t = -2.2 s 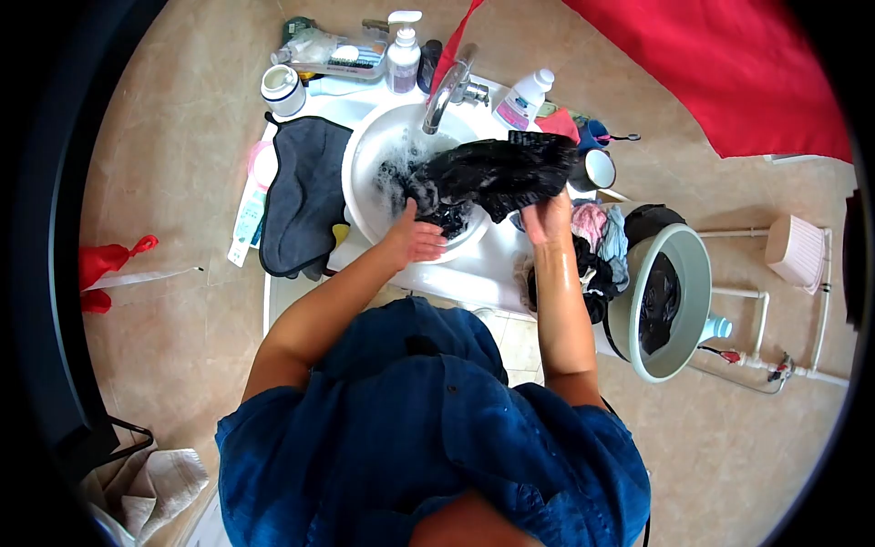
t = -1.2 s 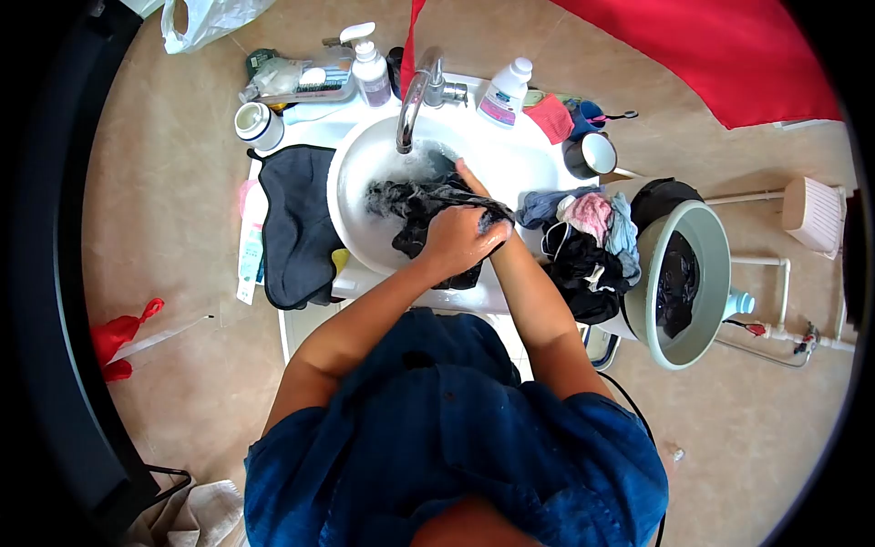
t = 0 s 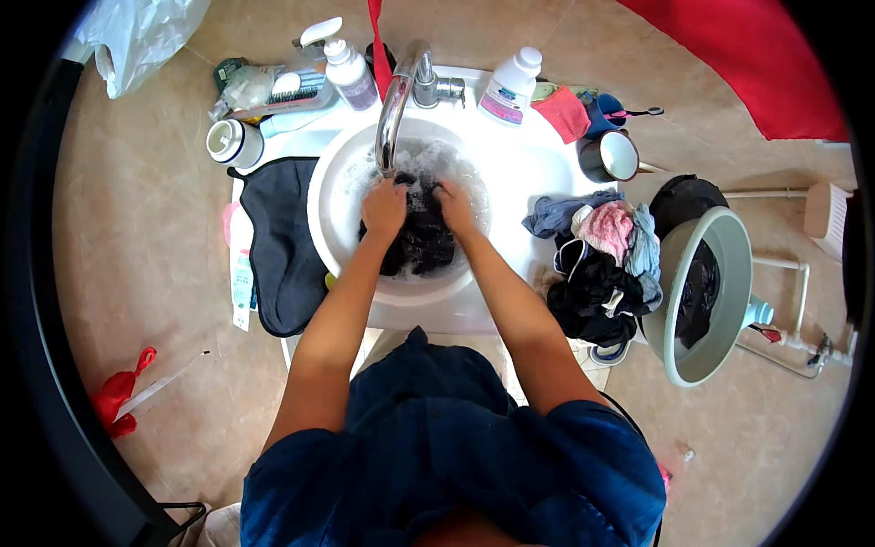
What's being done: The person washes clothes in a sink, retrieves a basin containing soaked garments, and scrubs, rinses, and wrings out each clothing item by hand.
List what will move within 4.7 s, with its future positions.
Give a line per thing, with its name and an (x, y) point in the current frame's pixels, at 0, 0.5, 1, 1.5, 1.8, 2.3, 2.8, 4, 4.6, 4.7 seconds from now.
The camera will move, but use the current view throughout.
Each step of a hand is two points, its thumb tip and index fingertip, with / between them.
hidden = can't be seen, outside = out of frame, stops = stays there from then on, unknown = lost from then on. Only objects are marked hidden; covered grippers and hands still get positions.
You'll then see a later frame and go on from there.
large black garment: (417, 230) (419, 216) (413, 205) (415, 230) (426, 214) (414, 226) (407, 232) (422, 230) (405, 232) (406, 242)
left hand: (405, 186)/(397, 176) (483, 228)/(463, 222) (413, 204)/(400, 160) (407, 186)/(399, 171) (489, 253)/(473, 249) (401, 165)/(383, 169) (418, 205)/(401, 175) (414, 172)/(400, 175) (416, 208)/(410, 184) (413, 207)/(408, 189)
right hand: (438, 186)/(432, 182) (466, 203)/(443, 198) (436, 202)/(445, 170) (438, 199)/(436, 178) (479, 176)/(441, 178) (442, 208)/(436, 199) (433, 206)/(433, 183) (447, 210)/(438, 209) (429, 200)/(430, 181) (424, 197)/(426, 180)

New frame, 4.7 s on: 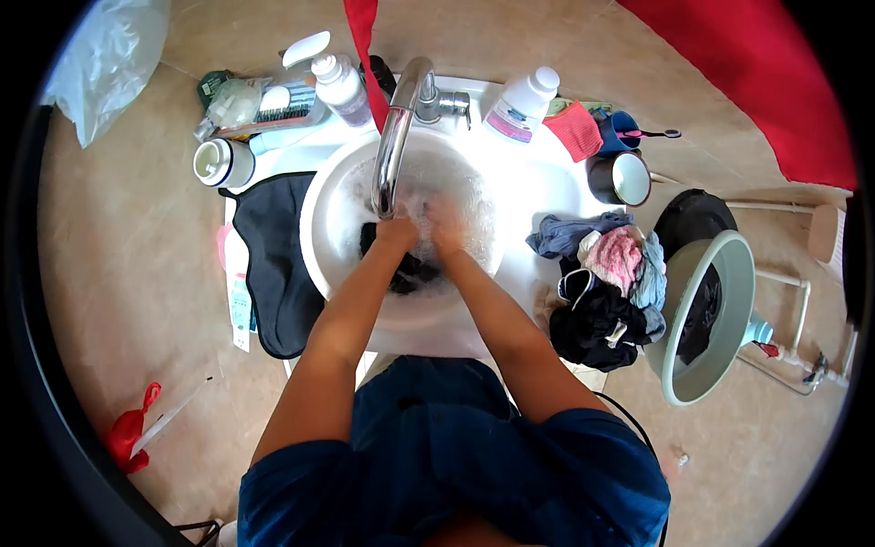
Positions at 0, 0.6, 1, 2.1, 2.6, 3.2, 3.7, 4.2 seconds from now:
large black garment: (406, 260) (423, 241) (432, 262) (418, 258) (425, 236) (410, 265) (466, 273) (439, 284)
left hand: (414, 224)/(408, 204) (418, 198)/(408, 196) (523, 308)/(501, 310) (417, 246)/(407, 224) (418, 240)/(412, 203) (473, 297)/(476, 283) (406, 268)/(444, 287) (389, 220)/(409, 214)
right hand: (425, 213)/(427, 195) (460, 203)/(458, 189) (479, 231)/(444, 230) (434, 228)/(433, 215) (434, 203)/(439, 200) (433, 278)/(450, 236) (555, 259)/(503, 255) (467, 262)/(463, 250)

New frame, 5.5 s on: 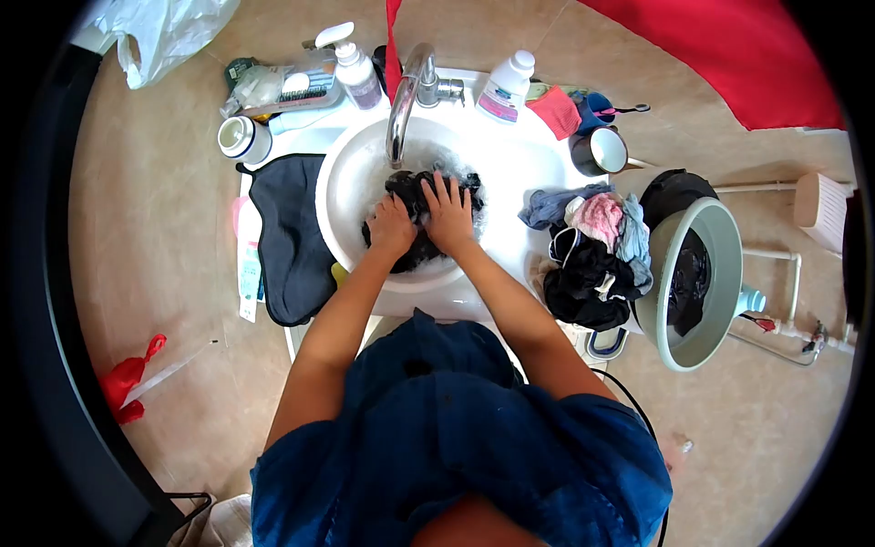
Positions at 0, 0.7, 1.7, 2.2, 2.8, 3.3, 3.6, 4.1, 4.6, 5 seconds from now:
large black garment: (420, 215) (422, 214) (458, 216) (460, 210) (446, 194) (610, 214) (596, 232) (611, 238) (584, 224) (605, 243)
small black garment: (688, 282) (688, 282) (688, 282) (688, 282) (688, 282) (688, 282) (688, 282) (688, 282) (677, 280) (699, 304)
left hand: (415, 227)/(392, 197) (425, 204)/(409, 195) (427, 190)/(458, 183) (475, 232)/(477, 203) (466, 246)/(463, 213) (626, 229)/(615, 210) (608, 249)/(584, 235) (645, 317)/(671, 292) (656, 286)/(673, 261) (688, 293)/(694, 275)
right hand: (428, 218)/(426, 182) (419, 267)/(426, 198) (516, 226)/(508, 205) (482, 182)/(466, 184) (477, 178)/(469, 174) (720, 237)/(708, 216) (672, 252)/(700, 233) (692, 251)/(698, 238) (668, 277)/(681, 255) (723, 287)/(723, 278)

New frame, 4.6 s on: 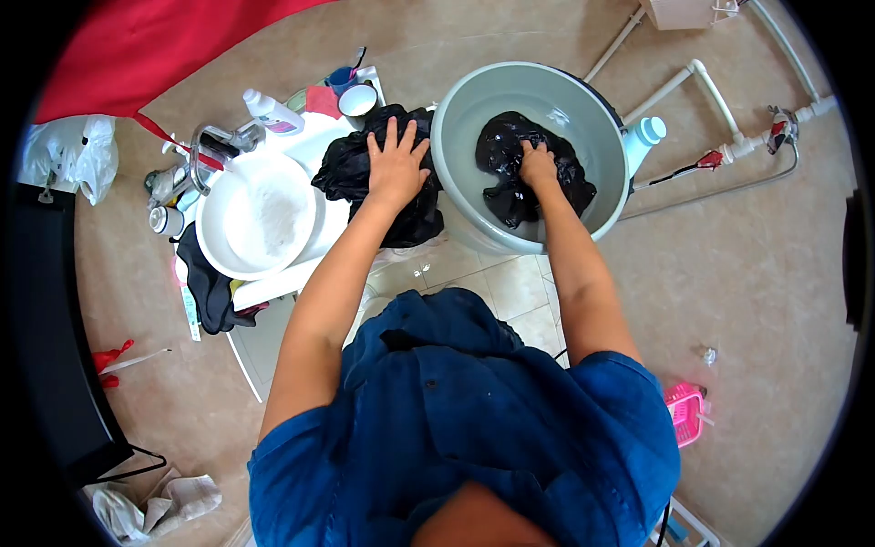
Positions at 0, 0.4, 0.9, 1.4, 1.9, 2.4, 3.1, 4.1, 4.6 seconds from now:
small black garment: (530, 167) (529, 167) (544, 116) (555, 153) (537, 155) (281, 159) (259, 214) (256, 204) (247, 204)
left hand: (425, 172)/(427, 140) (418, 151)/(411, 132) (500, 92)/(537, 113) (563, 134)/(555, 141) (535, 117)/(543, 131) (241, 160)/(264, 157) (251, 221)/(243, 207) (261, 203)/(257, 202) (231, 205)/(226, 205)
right hand: (516, 169)/(522, 141) (547, 130)/(543, 123) (586, 107)/(584, 88) (578, 129)/(547, 125) (554, 132)/(535, 132) (286, 156)/(305, 118) (276, 209)/(271, 192) (273, 200)/(257, 199) (265, 178)/(271, 181)

